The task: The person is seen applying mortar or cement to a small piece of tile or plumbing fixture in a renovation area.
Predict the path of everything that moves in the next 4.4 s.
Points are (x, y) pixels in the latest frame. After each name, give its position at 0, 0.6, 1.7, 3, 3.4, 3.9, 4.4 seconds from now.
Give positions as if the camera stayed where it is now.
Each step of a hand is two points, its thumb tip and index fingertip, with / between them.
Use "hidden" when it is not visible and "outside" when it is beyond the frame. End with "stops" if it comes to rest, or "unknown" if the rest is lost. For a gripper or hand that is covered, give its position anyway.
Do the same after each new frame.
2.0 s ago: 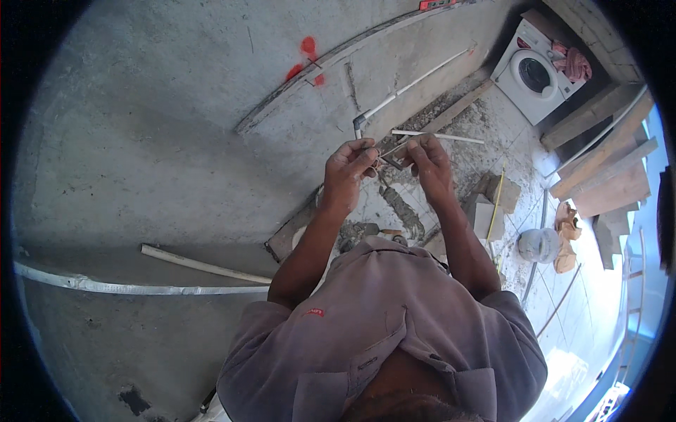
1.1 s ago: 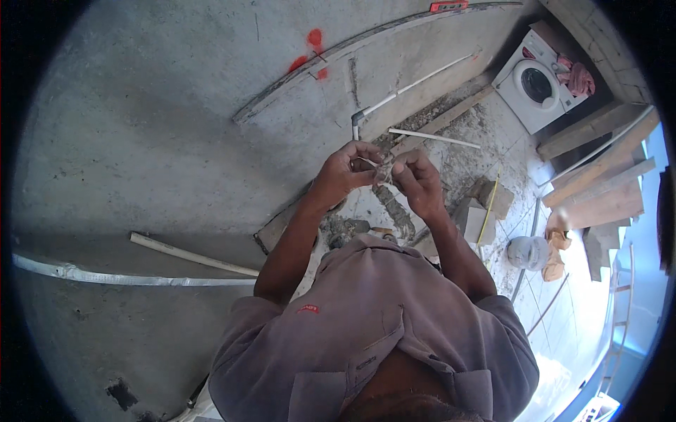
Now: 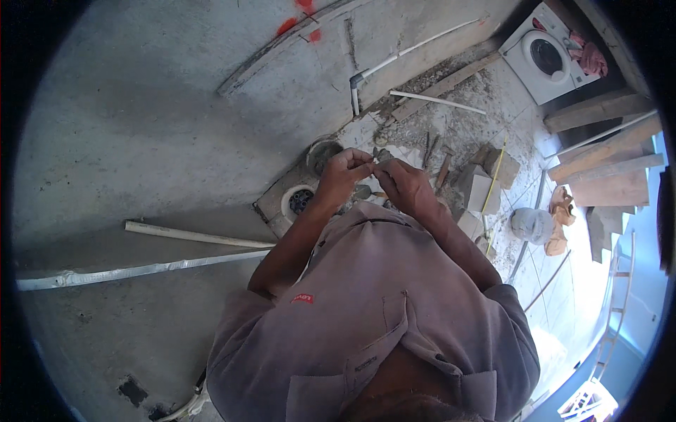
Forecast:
white string tied to a small metal piece: (377, 159) (375, 176) (371, 167) (357, 173) (358, 175) (360, 168) (360, 166)
left hand: (374, 164)/(371, 158) (370, 171)/(369, 164) (368, 159)/(365, 152) (349, 153)/(355, 155) (352, 156)/(358, 156) (359, 166)/(359, 168) (359, 165)/(356, 160)
right hand: (382, 174)/(385, 168) (387, 165)/(386, 161) (379, 160)/(380, 157) (364, 162)/(364, 156) (366, 166)/(364, 160) (367, 170)/(371, 171) (372, 165)/(370, 165)

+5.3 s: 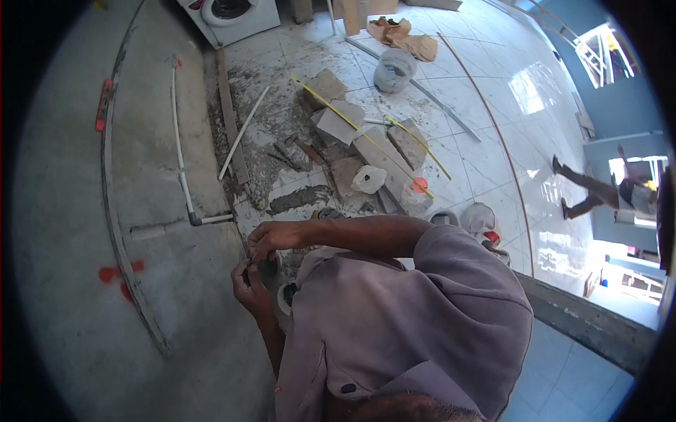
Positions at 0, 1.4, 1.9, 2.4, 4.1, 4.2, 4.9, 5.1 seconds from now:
white string tied to a small metal piece: (250, 265) (268, 225) (285, 218) (298, 215) (354, 212) (353, 207) (312, 204) (308, 221)
left hand: (251, 263)/(246, 259) (268, 224)/(265, 221) (286, 221)/(279, 214) (301, 227)/(298, 216) unknown
right hand: (258, 254)/(259, 254) (296, 214)/(279, 207) (297, 214)/(282, 215) (292, 193)/(278, 189) (385, 199)/(349, 199) (400, 175)/(372, 173) (394, 118)/(375, 124) (382, 151)/(339, 149)

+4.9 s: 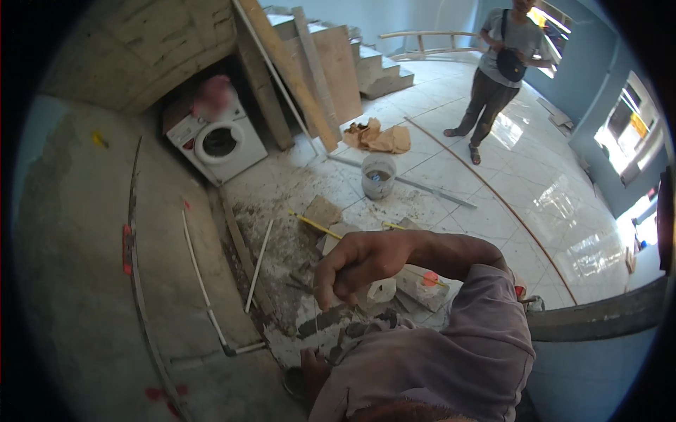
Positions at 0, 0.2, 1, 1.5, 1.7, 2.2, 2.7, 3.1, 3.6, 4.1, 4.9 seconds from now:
white string tied to a small metal piece: (319, 343) (319, 355) (314, 387) (299, 415) (322, 379) (352, 373) (430, 418) outside hidden hidden hidden
left hand: (321, 351)/(317, 349) (317, 354)/(314, 353) (319, 372)/(317, 372) (319, 396)/(313, 393) (336, 390)/(324, 386) (359, 398)/(356, 400) (434, 421)/(432, 421) outside outside outside (428, 420)/outside
right hand: (343, 289)/(328, 302) (342, 314)/(310, 322) (333, 414)/outside (347, 258)/(350, 235) unknown

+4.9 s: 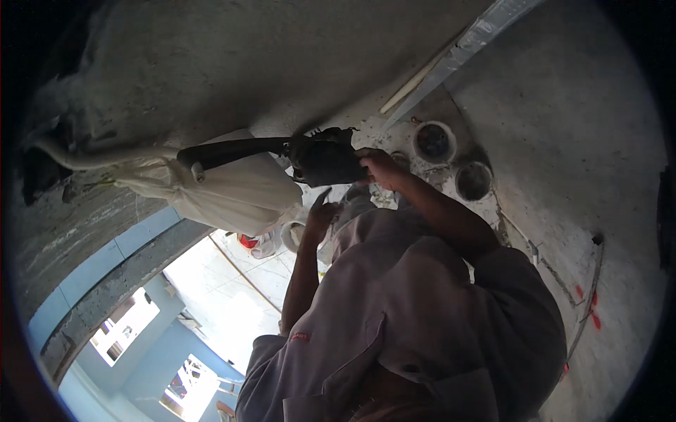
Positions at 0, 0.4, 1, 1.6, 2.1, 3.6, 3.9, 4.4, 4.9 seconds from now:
white string tied to a small metal piece: hidden hidden (344, 203) (333, 216) hidden hidden hidden hidden hidden
black shoulder bag: (325, 158) (319, 159) (311, 165) (307, 170) (314, 164) (325, 144) (327, 150) (324, 154) (324, 148)
left hand: (334, 202)/(333, 189) (345, 194)/(346, 189) (338, 185)/(342, 185) (329, 188)/(328, 186) (329, 192)/(328, 190) (343, 173)/(341, 167) (343, 172)/(341, 172) (334, 173)/(334, 173) (330, 180)/(331, 179)
right hand: (363, 153)/(357, 150) (355, 174)/(344, 158) (348, 149)/(343, 142) (342, 155)/(343, 152) (346, 163)/(351, 159) (344, 139)/(343, 135) (349, 130)/(348, 130) (353, 145)/(345, 141) (348, 152)/(351, 149)

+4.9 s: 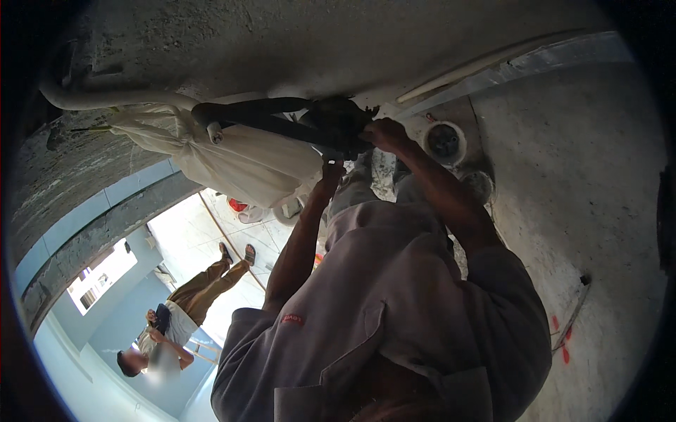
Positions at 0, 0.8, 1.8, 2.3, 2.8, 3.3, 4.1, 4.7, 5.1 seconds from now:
white string tied to a small metal piece: hidden hidden hidden hidden hidden hidden (350, 159) (238, 281) (197, 374)
black shoulder bag: (338, 126) (340, 128) (353, 122) (356, 122) (362, 118) (368, 114) (327, 141) stops
small white charger block: hidden hidden hidden hidden hidden (401, 136) (406, 155) (199, 251) (186, 284)
left hand: (339, 159)/(340, 158) (342, 159)/(342, 159) (349, 156)/(349, 156) (350, 156)/(351, 154) (352, 156)/(351, 151) (351, 150)/(349, 147) (350, 160)/(347, 152) (232, 284)/(234, 272) (203, 398)/(197, 393)
right hand: (363, 135)/(366, 132) (375, 143)/(371, 141) (386, 142)/(380, 133) (391, 146)/(384, 134) (392, 139)/(385, 129) (403, 135)/(401, 129) (445, 140)/(435, 131) (208, 227)/(205, 222) (186, 275)/(184, 270)

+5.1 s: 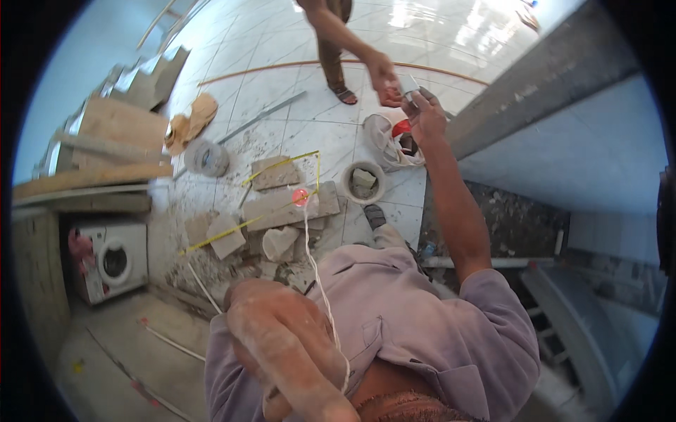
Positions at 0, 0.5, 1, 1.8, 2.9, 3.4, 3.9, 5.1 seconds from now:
white string tied to a small metal piece: (325, 301) (355, 156) (284, 228) (255, 338) (239, 365) (241, 381) (243, 383) (272, 397)
small white charger block: (409, 87) (406, 36) hidden hidden hidden hidden hidden hidden
left hand: (270, 409)/(311, 414) (357, 167)/(369, 146) (268, 225)/(265, 220) (229, 348)/(233, 334) (243, 378)/(235, 381) (237, 387)/(228, 390) (238, 388)/(229, 392) (261, 403)/(259, 408)
right hand: (417, 93)/(419, 87) (404, 77)/(397, 74) (280, 217)/(264, 201) (258, 330)/(253, 322) (238, 349)/(225, 352) (236, 363)/(238, 369) (242, 371)/(242, 370) (263, 375)/(253, 377)

